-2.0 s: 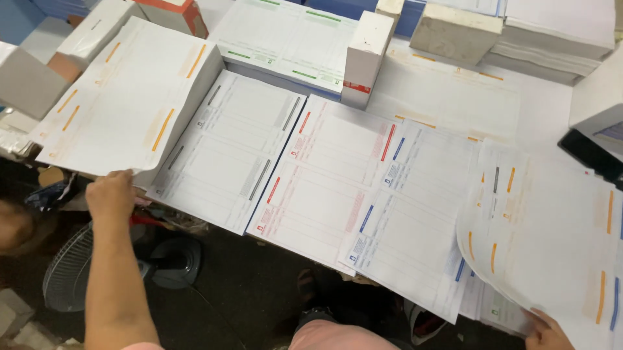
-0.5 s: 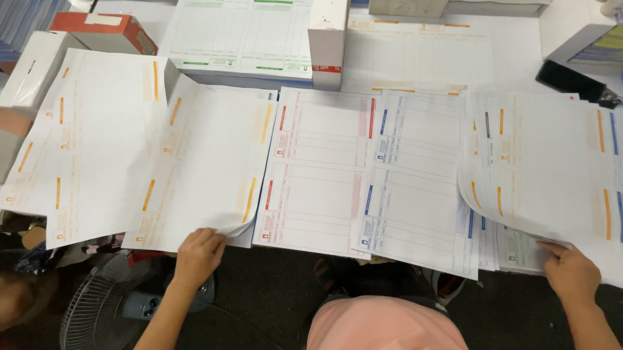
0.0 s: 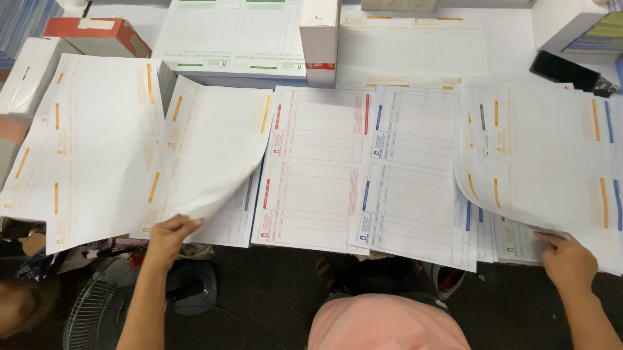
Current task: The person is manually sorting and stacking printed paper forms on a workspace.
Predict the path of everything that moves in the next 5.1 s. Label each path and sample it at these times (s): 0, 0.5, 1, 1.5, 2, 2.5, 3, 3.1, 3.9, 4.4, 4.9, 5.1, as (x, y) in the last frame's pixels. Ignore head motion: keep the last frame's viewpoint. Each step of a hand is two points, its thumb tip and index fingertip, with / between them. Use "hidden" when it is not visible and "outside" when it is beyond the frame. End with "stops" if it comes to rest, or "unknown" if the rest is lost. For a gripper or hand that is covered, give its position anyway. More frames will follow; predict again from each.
bundle of collated forms: (543, 163) (545, 165) (550, 158) (559, 157) outside outside outside outside outside (566, 168) outside (574, 170)
orange-topped set of forms: (204, 156) (268, 158) (301, 167) (304, 149) (409, 164) (437, 171) (498, 213) (489, 244) hidden hidden hidden hidden
orange-topped set of forms: (102, 151) (102, 151) (102, 151) (102, 151) (102, 151) (102, 151) (102, 151) (102, 151) (102, 151) (102, 151) (102, 151) (122, 133)
left hand: (202, 225)/(200, 228) (306, 225)/(321, 211) (338, 242)/(339, 239) (276, 184)/(273, 180) (451, 252)/(452, 244) (448, 227)/(451, 220) (562, 262)/(581, 249) (576, 254)/(577, 249) (529, 250)/(533, 237) (590, 232)/(590, 206) (253, 220)/(249, 211) (185, 214)/(176, 202)
right hand: (551, 248)/(542, 238) (552, 242)/(541, 232) (514, 226)/(527, 227) (484, 234)/(525, 222) outside outside outside outside outside (587, 231)/(598, 230) outside (540, 245)/(527, 223)

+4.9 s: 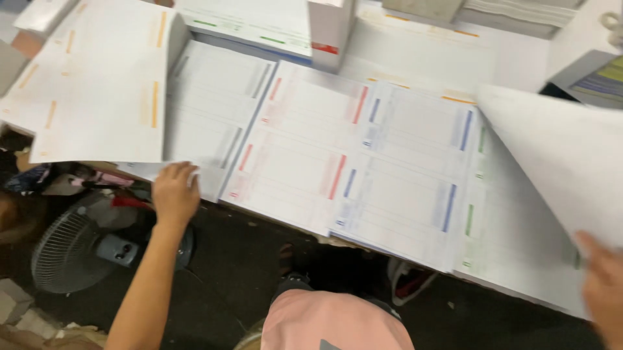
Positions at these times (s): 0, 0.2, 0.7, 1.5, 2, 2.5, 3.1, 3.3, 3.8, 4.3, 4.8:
bundle of collated forms: (569, 160) (514, 203) (503, 207) (477, 196) (477, 187) (476, 192) (483, 188) (477, 183) (478, 184) (493, 196) (496, 203)
orange-topped set of forms: (107, 83) (105, 76) (96, 77) (54, 56) (75, 60) (82, 65) (47, 51) (58, 51) (113, 83) (145, 104) (146, 101)
left hand: (195, 176)/(194, 167) (140, 157)/(133, 144) (130, 150)/(129, 146) (42, 113)/(50, 119) (69, 136)/(68, 131) (52, 133)/(47, 139) (18, 107)/(22, 93) (88, 136)/(94, 124) (155, 159)/(165, 150) (178, 171)/(177, 167) (153, 150)/(148, 147)
right hand: (588, 266)/(594, 242) (467, 270)/(460, 245) (457, 270)/(452, 257) (449, 262)/(443, 254) (458, 269)/(454, 259) (459, 273)/(453, 261) (457, 272)/(453, 261) (456, 270)/(450, 258) (456, 266)/(451, 255) (457, 266)/(452, 256) (453, 269)/(449, 257)

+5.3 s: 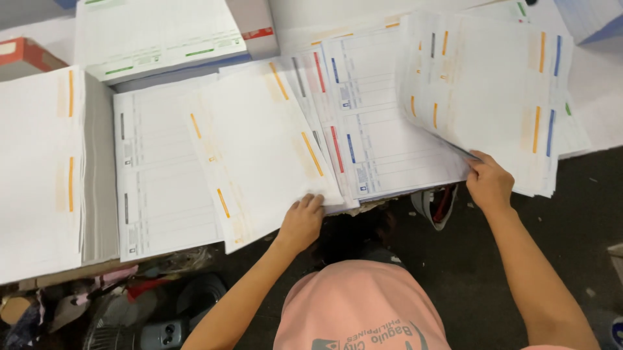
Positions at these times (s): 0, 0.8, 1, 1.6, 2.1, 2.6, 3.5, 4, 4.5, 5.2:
bundle of collated forms: (487, 92) (522, 74) (563, 52) (580, 69) (610, 54) (603, 25) (543, 66) (515, 76) (618, 23) (475, 98)
orange-topped set of forms: (258, 151) (304, 118) (348, 126) (388, 118) (432, 96) (462, 162) hidden hidden hidden hidden
left hand: (322, 219)/(318, 209) (352, 167)/(364, 155) (416, 192)/(421, 181) (444, 162)/(440, 159) (462, 158)/(490, 142) (523, 157)/(538, 147) (504, 154)/(500, 155) (472, 134)/(464, 126) (436, 171)/(434, 156) (79, 255)/(78, 253)
right hand: (475, 170)/(466, 163) (542, 130)/(540, 118) (588, 105)/(587, 92) outside outside (611, 112)/outside (564, 148)/(558, 141) (555, 128)/(554, 126) (611, 107)/(586, 92) (498, 164)/(491, 158)

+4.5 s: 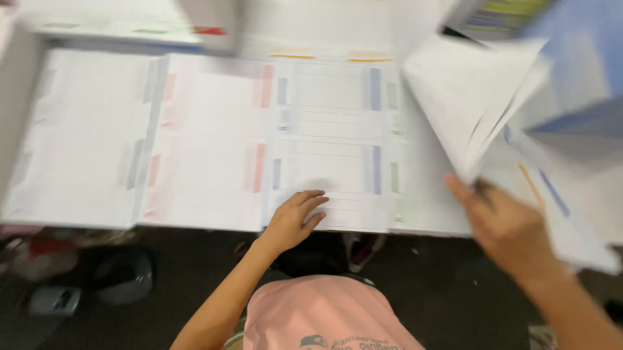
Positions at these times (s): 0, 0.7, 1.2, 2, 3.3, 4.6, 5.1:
bundle of collated forms: (492, 122) (406, 151) (399, 151) (400, 158) (414, 160) (504, 156) (507, 152)
orange-topped set of forms: hidden outside outside (16, 144) (175, 131) (310, 142) (329, 137)
left hand: (321, 214)/(324, 199) outside (92, 223)/(93, 209) (82, 196)/(78, 199) (177, 186)/(176, 186) (354, 208)/(348, 208) (349, 195)/(348, 195)
right hand: (473, 201)/(453, 180) (409, 221)/(405, 214) (394, 218)/(388, 209) (381, 219)/(377, 209) (391, 215)/(389, 205) (560, 179)/(567, 164) (564, 170)/(571, 156)

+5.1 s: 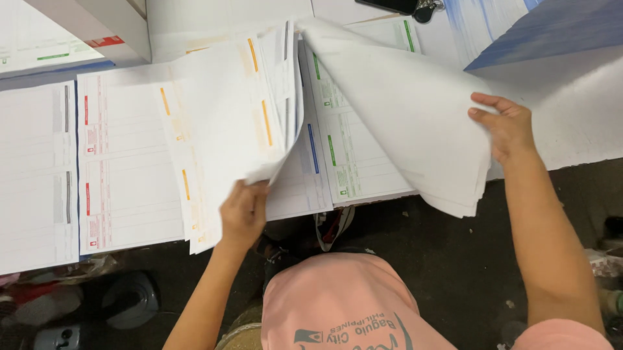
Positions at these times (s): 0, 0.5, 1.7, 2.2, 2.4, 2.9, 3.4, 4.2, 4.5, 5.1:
bundle of collated forms: (414, 107) (468, 9) (373, 105) (384, 99) (391, 53) (338, 131) (330, 133) (330, 143) (323, 137) (336, 153)
orange-topped set of forms: (224, 136) (290, 132) hidden hidden hidden hidden hidden hidden hidden hidden
orange-topped set of forms: outside outside outside outside outside outside outside (35, 208) (16, 187) (141, 182)
left hand: (263, 189)/(262, 189) (359, 204)/(375, 193) (356, 179)/(353, 180) (295, 189)/(294, 175) (255, 209)/(253, 194) outside outside (49, 264)/(47, 261) outside (191, 251)/(194, 243)
right hand: (467, 112)/(470, 97) (505, 56)/(513, 63) (390, 185)/(388, 180) (436, 126)/(438, 103) (408, 139)/(375, 119) (342, 195)/(321, 176) (336, 195)/(330, 181) (319, 208)/(315, 192) (314, 207)/(310, 191) (309, 213)/(308, 201)

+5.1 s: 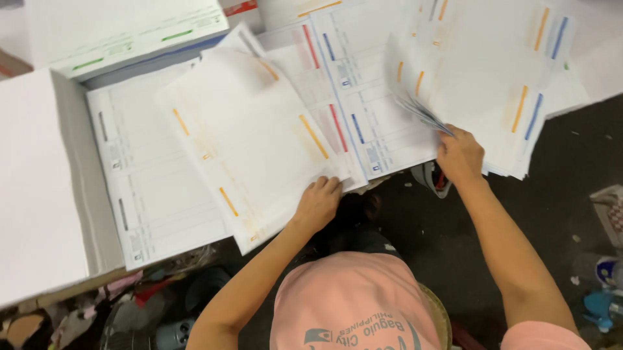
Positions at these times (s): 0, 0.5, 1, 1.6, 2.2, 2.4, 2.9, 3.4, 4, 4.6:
bundle of collated forms: (477, 73) (493, 63) (569, 4) (598, 18) (591, 7) outside outside outside (548, 12) outside
orange-topped set of forms: (253, 146) (257, 136) (348, 103) (403, 82) (411, 60) (475, 41) (485, 121) hidden hidden hidden
left hand: (335, 196)/(336, 188) (326, 183)/(321, 181) (400, 142)/(419, 122) (450, 134)/(440, 142) (419, 107)/(416, 104) (491, 104)/(514, 82) (540, 110)/(549, 98) (560, 87)/(571, 68) (593, 64)/(576, 45) (536, 42)/(472, 37)
right hand: (444, 143)/(439, 131) (451, 136)/(444, 122) (593, 42)/(586, 17) outside outside outside outside (596, 42)/(579, 41) (570, 74)/(568, 71) outside

